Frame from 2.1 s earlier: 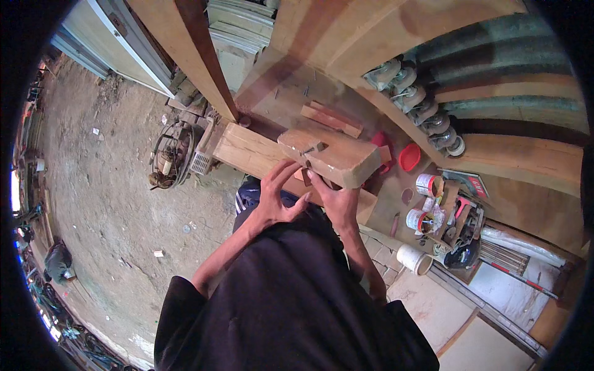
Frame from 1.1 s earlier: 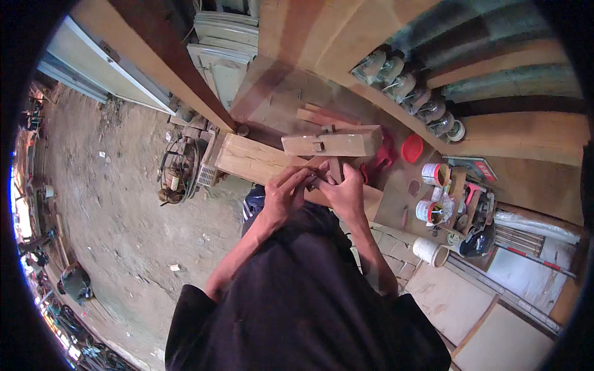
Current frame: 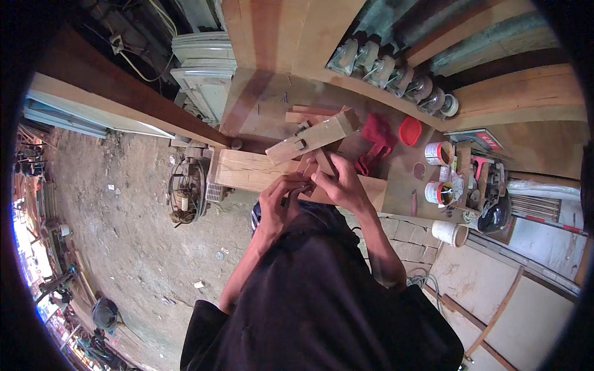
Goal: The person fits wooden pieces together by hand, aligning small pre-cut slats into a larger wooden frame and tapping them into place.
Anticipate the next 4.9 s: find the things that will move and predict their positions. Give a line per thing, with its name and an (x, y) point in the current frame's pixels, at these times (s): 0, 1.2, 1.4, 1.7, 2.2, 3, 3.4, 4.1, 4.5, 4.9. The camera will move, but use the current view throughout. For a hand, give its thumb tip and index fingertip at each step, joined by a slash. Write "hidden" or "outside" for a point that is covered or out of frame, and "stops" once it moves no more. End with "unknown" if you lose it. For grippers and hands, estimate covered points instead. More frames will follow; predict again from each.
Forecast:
wooden mallet: (314, 139) (360, 157) (390, 154) (377, 121) (362, 113) (377, 115) (387, 142) (335, 98) (329, 97) (310, 111)
U-shaped wooden slat frame: (311, 165) (318, 170) (326, 157) (325, 146) (324, 148) (325, 148) (324, 147) (317, 143) (325, 144) (317, 151)
left hand: (300, 189)/(305, 184) (302, 192)/(306, 185) (301, 195)/(307, 188) (295, 190)/(300, 185) (296, 195)/(301, 192) (301, 192)/(305, 187) (301, 191)/(305, 185) (289, 186)/(293, 183) (295, 188)/(299, 184) (289, 195)/(293, 192)
right hand: (318, 174)/(312, 162) (361, 182)/(360, 174) (372, 170)/(378, 158) (353, 130)/(358, 132) (340, 124)/(345, 121) (359, 132)/(363, 128) (366, 151)/(367, 155) (335, 116)/(339, 117) (330, 123)/(332, 119) (330, 127)/(333, 127)

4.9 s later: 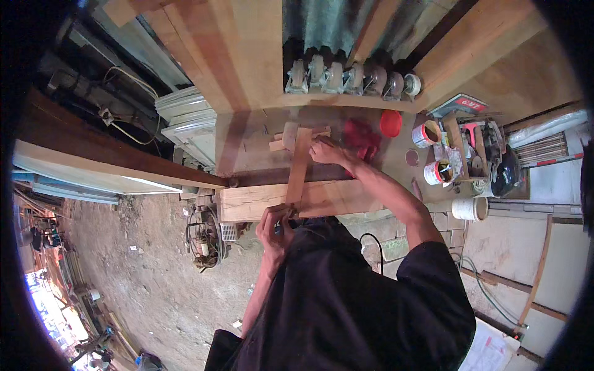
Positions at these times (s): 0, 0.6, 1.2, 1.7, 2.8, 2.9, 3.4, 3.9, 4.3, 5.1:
wooden mallet: (291, 135) (300, 129) (360, 163) (387, 166) (347, 224) (357, 220) (367, 234) (376, 196) (363, 187) (349, 166)
U-shaped wooden slat frame: (298, 169) (302, 178) (300, 184) (302, 185) (301, 182) (298, 184) (299, 180) (300, 182) (299, 184) (296, 193)
left hand: (284, 215)/(286, 211) (285, 224)/(288, 220) (293, 230)/(294, 224) (296, 231)/(297, 226) (295, 234)/(296, 227) (292, 234)/(293, 228) (293, 234)/(294, 225) (300, 229)/(298, 224) (300, 227)/(299, 221) (307, 227)/(305, 218)
right hand: (313, 144)/(316, 144) (314, 145)/(317, 145) (358, 177)/(361, 173) (382, 183)/(380, 178) (360, 265)/(349, 249) (363, 257)/(352, 242) (362, 261)/(356, 252) (371, 232)/(372, 222) (364, 216)/(364, 209) (359, 187)/(361, 190)

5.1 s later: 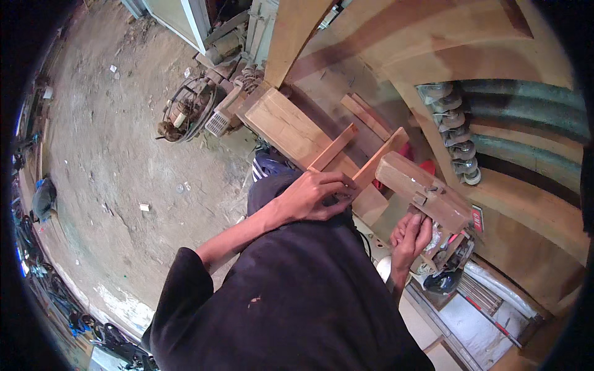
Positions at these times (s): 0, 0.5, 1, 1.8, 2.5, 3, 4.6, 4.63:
wooden mallet: (422, 193) (423, 192) (417, 198) (415, 197) (365, 192) (349, 183) (376, 184) (376, 184)
U-shaped wooden slat frame: (364, 167) (368, 163) (364, 163) (358, 153) (362, 146) (362, 145) (376, 142) (377, 145)
left hand: (344, 202)/(351, 194) (337, 203)/(343, 199) (327, 200)/(336, 196) (313, 185)/(335, 188) (320, 179)/(339, 172) (318, 168)/(335, 172) (331, 176)/(345, 164) (332, 181)/(347, 167)
right hand: (417, 214)/(411, 215) (417, 211)/(413, 204) (410, 215)/(407, 206) (411, 212)/(405, 206) (359, 208)/(365, 204) (342, 196)/(354, 189) (352, 179)/(357, 176) (357, 180)/(362, 177)

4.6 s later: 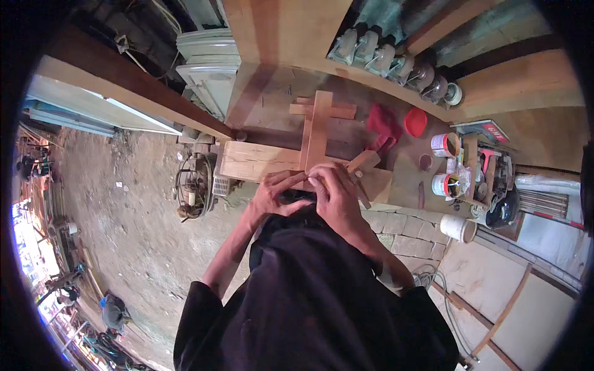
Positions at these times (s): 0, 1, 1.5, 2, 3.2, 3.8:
left hand: (303, 189)/(304, 171) (306, 194)/(301, 172) (308, 195)/(301, 179) (308, 191)/(305, 173) (314, 195)/(311, 172) (318, 192)/(309, 169)
right hand: (312, 180)/(313, 175) (335, 159)/(330, 160) (319, 163)/(320, 170) (325, 161)/(324, 168) stops

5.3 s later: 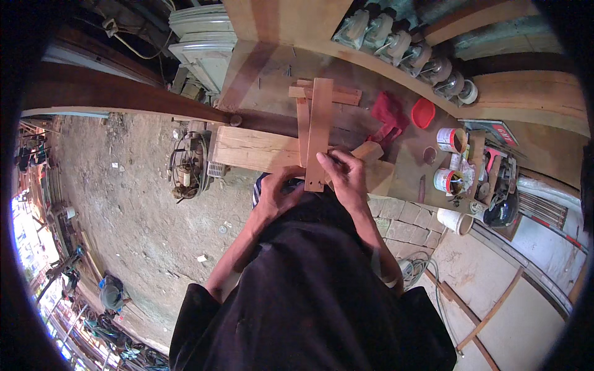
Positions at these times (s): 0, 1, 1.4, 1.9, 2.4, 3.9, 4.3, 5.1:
U-shaped wooden slat frame: (317, 135) (317, 134) (319, 134) (342, 141) (326, 164) (335, 146) stops
left hand: (308, 188)/(303, 170) (309, 191)/(312, 176) (312, 190)/(313, 174) (347, 188)/(349, 173) (359, 208)/(343, 190) (315, 183)/(329, 185) (314, 189)/(328, 183) (320, 204)/(326, 179)
right hand: (320, 157)/(323, 163) (318, 156)/(322, 162) (322, 155)/(322, 161) (359, 152)/(354, 156) (373, 171)/(364, 174) (335, 167)/(335, 173) stops

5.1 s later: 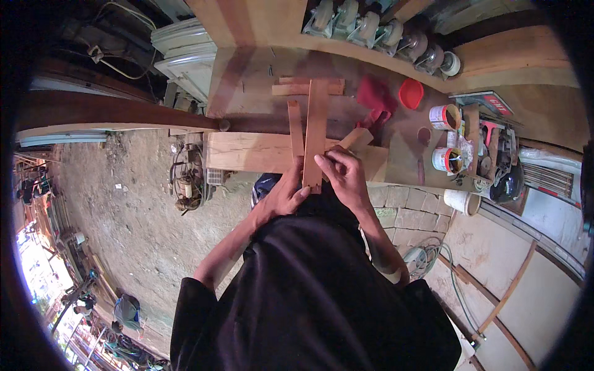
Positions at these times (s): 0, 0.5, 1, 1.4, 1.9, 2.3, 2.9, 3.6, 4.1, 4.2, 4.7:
left hand: (311, 194)/(315, 169) (304, 195)/(311, 169) (302, 190)/(310, 167) (303, 190)/(309, 166) (305, 189)/(311, 165) (305, 189)/(310, 165) (305, 192)/(307, 160) (295, 193)/(302, 183) stops
right hand: (317, 159)/(321, 162) (316, 161)/(318, 165) (343, 159)/(343, 147) (319, 180)/(320, 176) (319, 182)/(317, 176) (314, 185)/(312, 179) (306, 190)/(316, 163) (305, 192)/(327, 151) (317, 189)/(329, 154) (325, 167)/(336, 146) (306, 160)/(306, 155)

